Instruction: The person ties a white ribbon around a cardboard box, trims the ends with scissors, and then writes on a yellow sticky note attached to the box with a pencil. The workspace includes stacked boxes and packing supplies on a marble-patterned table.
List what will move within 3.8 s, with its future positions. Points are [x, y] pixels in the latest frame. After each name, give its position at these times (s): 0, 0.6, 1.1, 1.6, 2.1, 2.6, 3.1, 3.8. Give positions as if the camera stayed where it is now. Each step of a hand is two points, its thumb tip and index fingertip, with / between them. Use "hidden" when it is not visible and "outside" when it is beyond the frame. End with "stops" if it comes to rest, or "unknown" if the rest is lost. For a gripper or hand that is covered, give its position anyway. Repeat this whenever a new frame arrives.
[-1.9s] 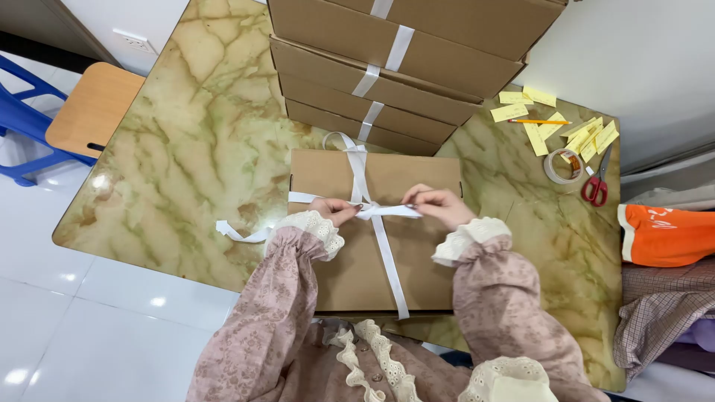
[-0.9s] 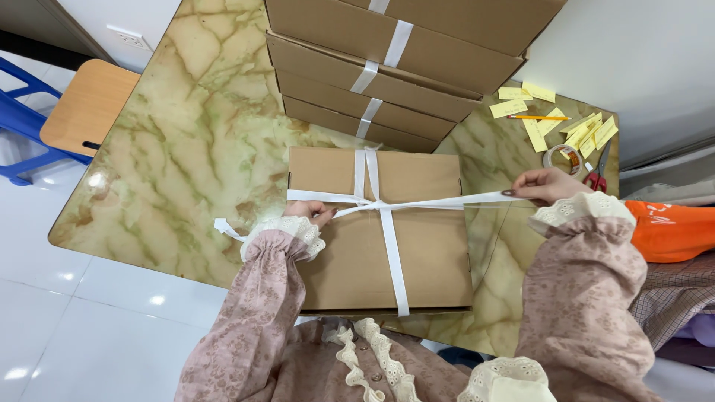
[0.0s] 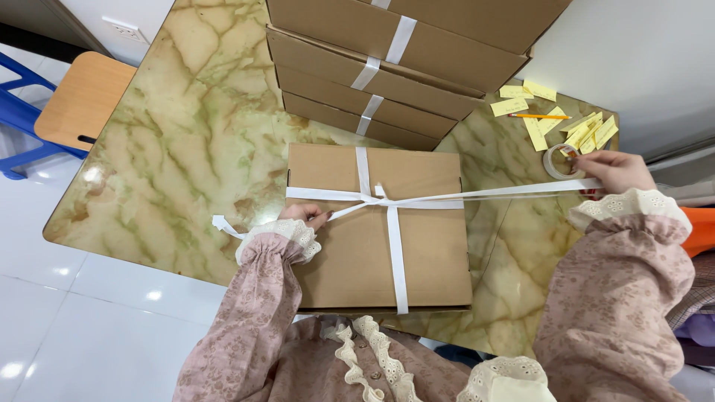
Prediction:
white ribbon: [385, 202] [381, 203] [383, 203] [384, 205] [389, 202] [391, 201] [395, 200] [400, 200]
left hand: [330, 213]/[320, 227] [327, 206]/[319, 221] [330, 200]/[327, 212] [332, 200]/[330, 211] [332, 197]/[329, 209] [330, 198]/[331, 208] [358, 211]/[347, 203] [391, 204]/[387, 197]
right hand: [576, 159]/[576, 162] [566, 165]/[558, 170] [476, 188]/[489, 162] [405, 227]/[411, 219] [412, 211]/[415, 217] [417, 208]/[420, 218] [410, 198]/[411, 206] [411, 193]/[411, 204]

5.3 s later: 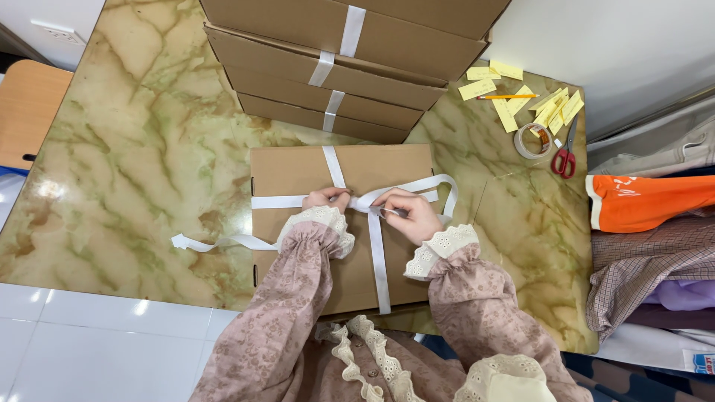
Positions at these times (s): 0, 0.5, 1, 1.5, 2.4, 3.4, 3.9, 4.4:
right hand: [384, 214]/[388, 221] [382, 205]/[387, 215] [386, 204]/[389, 214] [390, 204]/[392, 215] [393, 187]/[391, 196] [395, 180]/[394, 186] [384, 191]/[384, 201] [375, 191]/[378, 201]

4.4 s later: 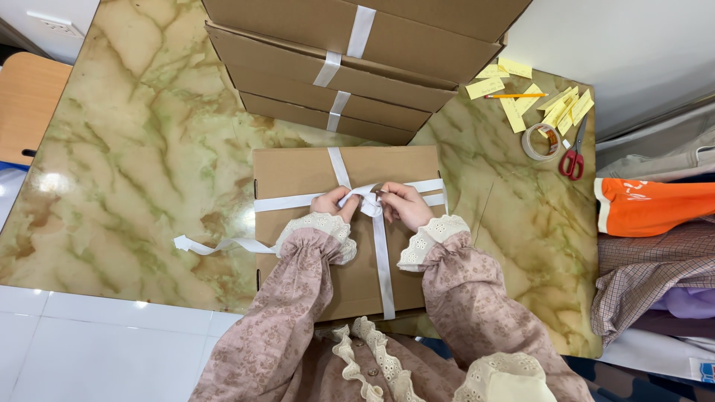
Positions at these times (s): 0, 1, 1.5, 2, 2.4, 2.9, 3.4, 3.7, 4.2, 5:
white ribbon: [370, 202] [368, 202] [372, 207] [370, 216] [375, 218] [375, 202] [368, 198] [367, 198] [363, 199] [369, 204]
left hand: [355, 198]/[354, 206] [351, 198]/[351, 203] [356, 204]/[354, 206] [355, 203]/[355, 203] [359, 207]/[361, 204] [361, 207]/[359, 211] [360, 201]/[359, 209] [359, 201]/[356, 210] [357, 197]/[354, 209] [357, 214]/[352, 218]
right hand: [380, 194]/[382, 204] [403, 216]/[408, 230] [394, 224]/[400, 237] [378, 249]/[382, 258] [392, 247]/[396, 254] [390, 226]/[399, 213] [369, 218]/[373, 202] [370, 211]/[371, 203] [372, 210]/[370, 208] [488, 170]/[510, 158]

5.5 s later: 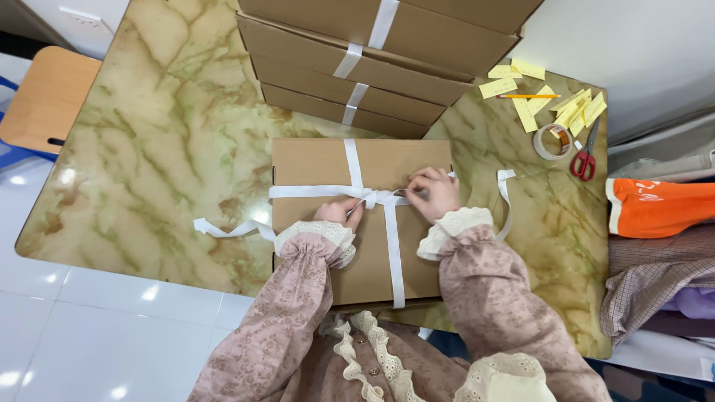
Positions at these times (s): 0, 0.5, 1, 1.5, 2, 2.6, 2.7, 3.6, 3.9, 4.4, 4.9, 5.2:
white ribbon: [379, 198] [373, 200] [370, 204] [366, 203] [334, 218] [360, 202] [364, 201] [374, 202] stops
left hand: [361, 207]/[364, 211] [332, 218]/[332, 223] [315, 229]/[316, 236] [318, 227]/[315, 236] [327, 230]/[318, 228] [358, 218]/[356, 187] [374, 215]/[369, 187] [377, 171]/[381, 196] [380, 173]/[385, 188] [393, 181]/[398, 206] [361, 175]/[383, 169] [370, 174]/[391, 189]
right hand: [407, 193]/[411, 195] [440, 188]/[439, 188] [438, 180]/[439, 180] [432, 182]/[440, 172] [335, 227]/[327, 214] [360, 198]/[359, 200] [367, 194]/[367, 195] [409, 207]/[408, 196] [406, 197]/[410, 189] [403, 179]/[411, 184] [396, 168]/[391, 198] [380, 190]/[382, 194]

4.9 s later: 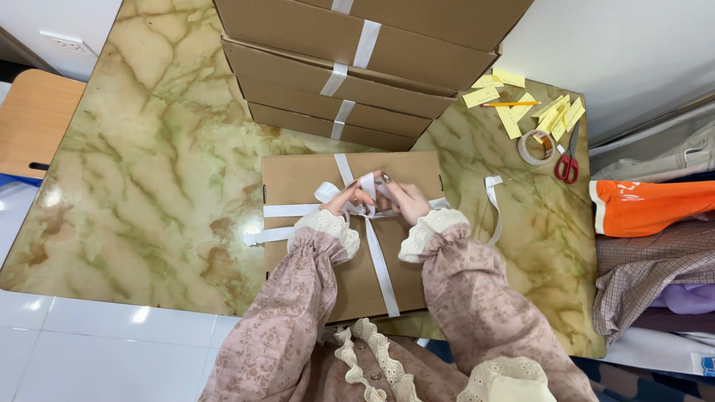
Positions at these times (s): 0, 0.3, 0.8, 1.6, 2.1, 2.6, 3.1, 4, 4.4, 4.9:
left hand: [350, 187]/[372, 180] [359, 185]/[380, 199] [359, 181]/[374, 185] [317, 180]/[336, 206] [324, 187]/[333, 225] [362, 194]/[377, 194] [366, 197]/[359, 198] [371, 223]/[359, 216] [365, 213]/[366, 202] [368, 216]/[363, 220]
right hand: [384, 179]/[381, 208] [369, 201]/[371, 205] [366, 205]/[369, 212] [377, 194]/[375, 208] [384, 195]/[380, 204] [375, 206]/[368, 208] [375, 217]/[375, 194] [387, 185]/[383, 195] [377, 201]/[375, 205] [365, 195]/[368, 201]

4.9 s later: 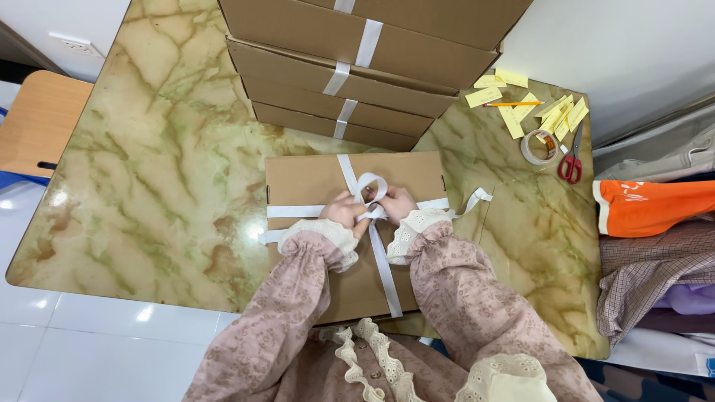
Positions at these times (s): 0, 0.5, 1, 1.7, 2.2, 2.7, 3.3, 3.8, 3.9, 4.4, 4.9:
white ribbon: [372, 210] [368, 208] [364, 211] [368, 216] [368, 218] [369, 218] [369, 218] [351, 216] [350, 219] [360, 215] [364, 217]
left hand: [370, 216]/[365, 219] [363, 211]/[359, 219] [345, 206]/[346, 206] [314, 215]/[309, 223] [317, 216]/[314, 225] [326, 162]/[306, 137] [317, 222]/[314, 217] [337, 248]/[329, 248] [339, 251]/[331, 251] [347, 268]/[341, 271] [354, 279]/[348, 283]
right hand: [367, 195]/[370, 201] [372, 224]/[379, 206] [388, 218]/[392, 222] [433, 217]/[435, 220] [433, 210]/[439, 214] [430, 220]/[434, 225] [426, 238]/[430, 247] [355, 209]/[361, 204] [336, 212]/[347, 203] [345, 185]/[349, 187] [353, 171]/[356, 174]

